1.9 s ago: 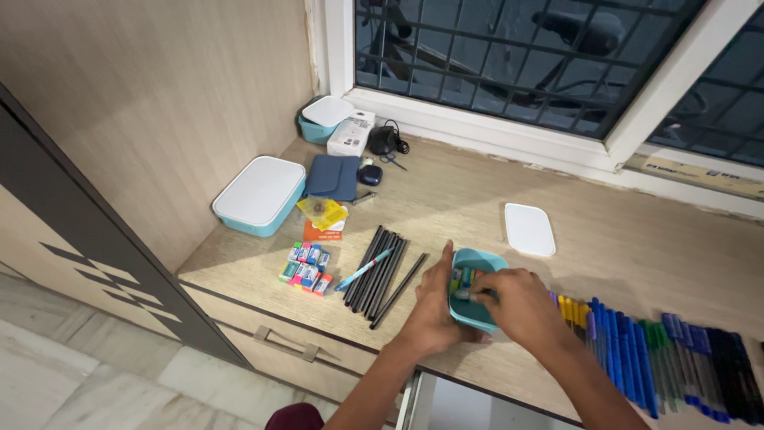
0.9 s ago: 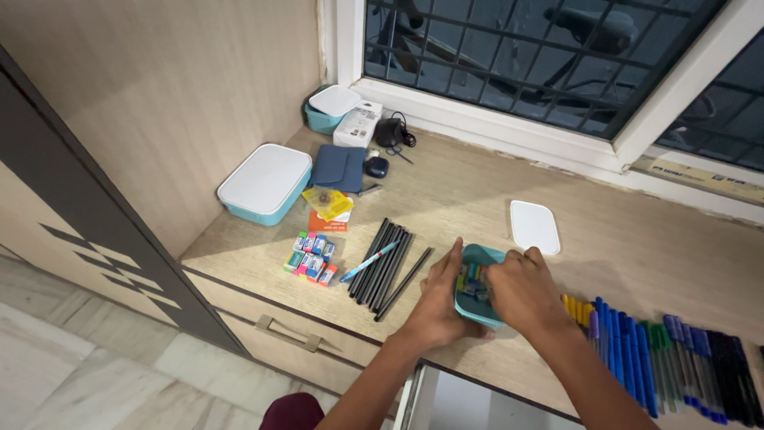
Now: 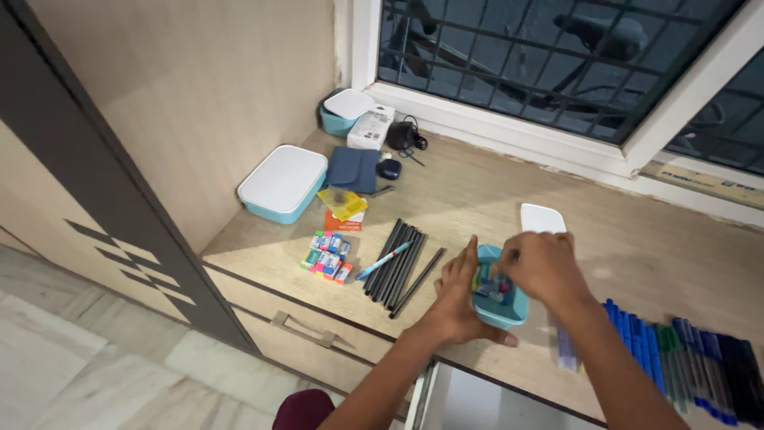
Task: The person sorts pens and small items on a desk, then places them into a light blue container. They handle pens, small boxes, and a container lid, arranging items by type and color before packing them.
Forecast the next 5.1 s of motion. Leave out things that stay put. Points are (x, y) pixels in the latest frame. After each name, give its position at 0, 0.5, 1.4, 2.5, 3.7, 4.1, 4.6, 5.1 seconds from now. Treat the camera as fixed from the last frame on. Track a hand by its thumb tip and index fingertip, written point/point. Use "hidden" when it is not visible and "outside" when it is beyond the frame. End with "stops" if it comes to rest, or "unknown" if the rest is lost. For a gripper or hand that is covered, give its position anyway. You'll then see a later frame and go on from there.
orange-tipped eraser: (343, 274) (343, 274) hidden (487, 287) hidden hidden hidden hidden
left hand: (513, 347)/(469, 235) (338, 224)/(335, 214) (327, 220)/(326, 212) (515, 341)/(470, 245) (510, 339)/(472, 254) (500, 348)/(472, 248) (344, 222)/(340, 203) (311, 234)/(308, 217)
right hand: (494, 269)/(507, 270) (386, 248)/(387, 240) (348, 269)/(340, 241) (496, 292)/(494, 282) (500, 295)/(487, 289) (499, 294)/(490, 285) (408, 247)/(409, 241) (339, 237)/(339, 223)

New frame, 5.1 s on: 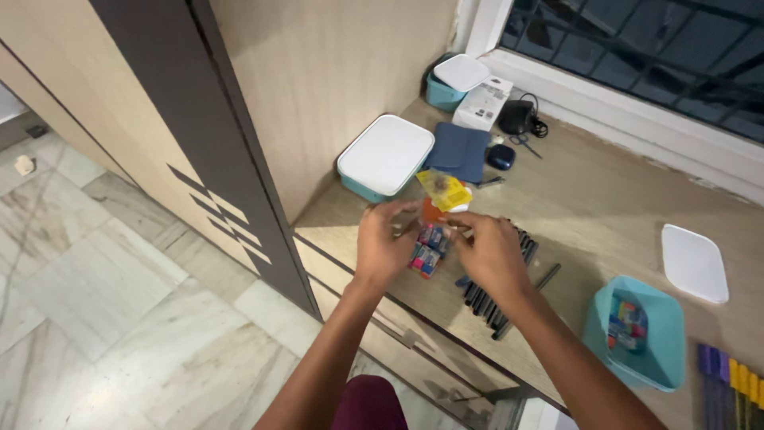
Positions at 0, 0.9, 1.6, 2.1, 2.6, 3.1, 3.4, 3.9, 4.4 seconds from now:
blue and white eraser: (436, 236) hidden (714, 312) (652, 348) hidden hidden hidden hidden hidden
left hand: (417, 225)/(416, 204) (451, 211)/(454, 199) outside/(634, 259) (672, 409)/(631, 264) (668, 409)/(634, 268) (666, 410)/(628, 265) (673, 420)/(628, 266) (479, 239)/(473, 222) (393, 225)/(386, 208)
right hand: (447, 234)/(448, 216) (452, 243)/(458, 216) (726, 328)/(726, 304) (655, 360)/(657, 339) (665, 361)/(652, 350) (660, 357)/(654, 345) (668, 346)/(676, 343) (537, 262)/(548, 260) (448, 239)/(449, 219)

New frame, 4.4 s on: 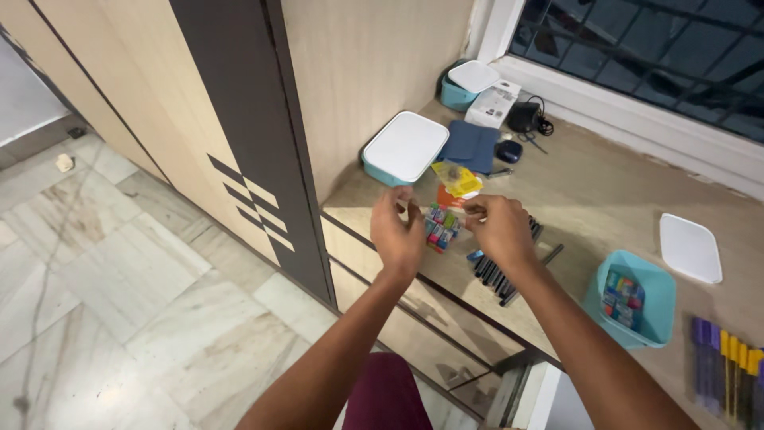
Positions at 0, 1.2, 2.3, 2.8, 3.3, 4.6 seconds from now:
blue and white eraser: hidden (678, 256) (611, 307) hidden hidden hidden
left hand: (414, 205)/(408, 190) (677, 374)/(603, 244) (634, 358)/(617, 254) (633, 361)/(617, 256) (632, 360)/(620, 258) (615, 266)/(626, 255)
right hand: (463, 221)/(464, 203) (678, 264)/(685, 250) (628, 320)/(621, 306) (631, 322)/(624, 316) (631, 319)/(618, 300) (633, 320)/(625, 313)

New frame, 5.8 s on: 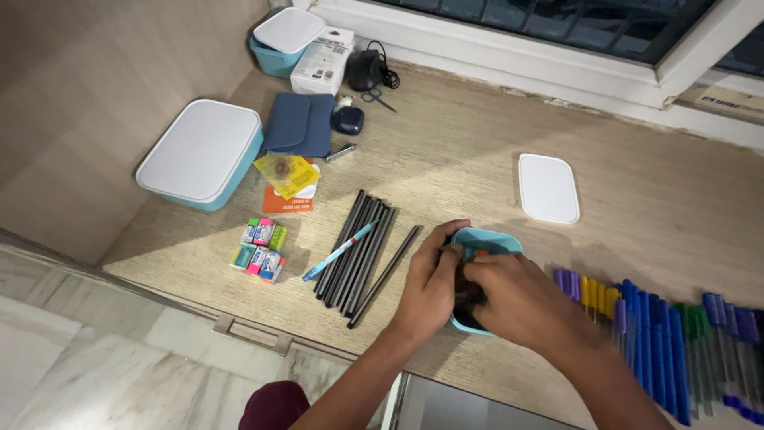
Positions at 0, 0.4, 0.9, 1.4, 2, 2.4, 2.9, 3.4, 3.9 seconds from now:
blue and white eraser: (271, 265) (271, 265) (271, 265) (271, 265) (262, 261) (364, 209) (514, 247) (498, 299) hidden
left hand: (453, 247)/(469, 226) (453, 243)/(468, 222) (427, 266)/(430, 240) (203, 245)/(182, 230) (187, 241)/(169, 232) (325, 268)/(305, 218) (471, 222)/(454, 197) (481, 238)/(488, 226) (479, 236)/(485, 222)
right hand: (480, 310)/(472, 289) (471, 298)/(469, 284) (461, 275)/(464, 266) (269, 239)/(272, 226) (238, 290)/(233, 223) (344, 237)/(335, 206) (519, 276)/(515, 231) (506, 322)/(491, 296) (510, 317)/(496, 304)

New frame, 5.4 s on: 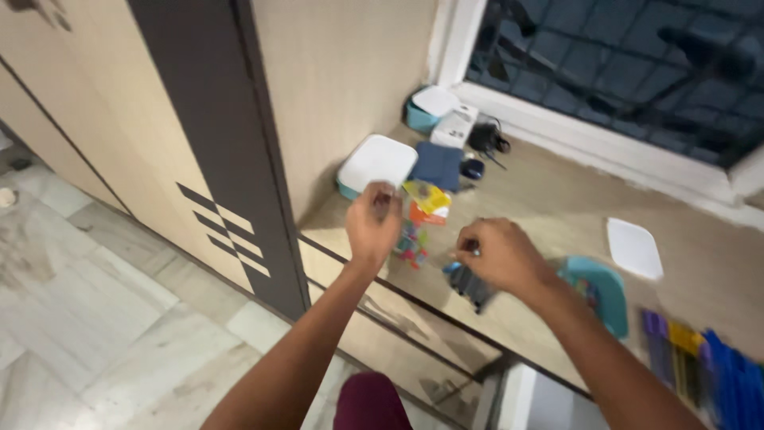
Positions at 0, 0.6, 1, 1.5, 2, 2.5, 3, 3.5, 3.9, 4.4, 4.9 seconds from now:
orange-tipped eraser: (419, 258) (419, 258) (420, 255) (550, 216) (639, 284) (614, 293) hidden hidden hidden hidden (572, 318)
left hand: (396, 195)/(391, 192) (370, 213)/(369, 213) (371, 216)/(370, 214) (491, 194)/(488, 197) (600, 253)/(590, 239) (581, 257)/(590, 257) (576, 254)/(587, 256) (575, 255)/(585, 256) (573, 258)/(584, 259) stops
right hand: (457, 256)/(461, 248) (408, 254)/(418, 238) (407, 264)/(417, 215) (536, 229)/(548, 206) (646, 296)/(657, 264) (630, 301)/(628, 283) (594, 320)/(581, 312) (596, 319)/(579, 314) (597, 317)/(582, 314) (596, 317)/(586, 317) (600, 314)/(595, 307)

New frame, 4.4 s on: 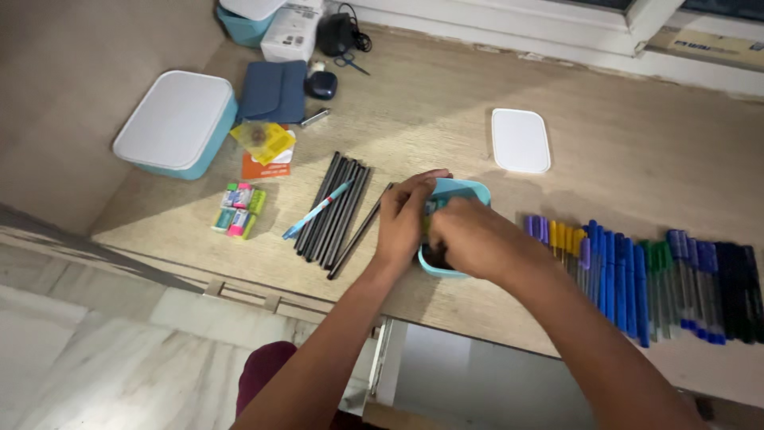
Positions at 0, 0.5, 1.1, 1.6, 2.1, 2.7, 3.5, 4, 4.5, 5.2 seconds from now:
pink-tipped eraser: (238, 222) (238, 222) (238, 222) (238, 222) (245, 215) (459, 140) hidden hidden hidden hidden
left hand: (431, 183)/(447, 177) (429, 183)/(446, 176) (270, 100)/(285, 91) (138, 133)/(159, 126) (159, 140)/(182, 132) (418, 160)/(420, 143) (441, 176)/(454, 172) (439, 176)/(451, 172) (337, 146)/(348, 134) (163, 160)/(177, 153)
right hand: (454, 250)/(445, 252) (451, 250)/(449, 239) (346, 187)/(346, 178) (221, 245)/(228, 176) (223, 226)/(214, 170) (444, 143)/(445, 123) (460, 267)/(449, 264) (462, 266)/(460, 271) (445, 257)/(435, 251) (249, 201)/(249, 165)

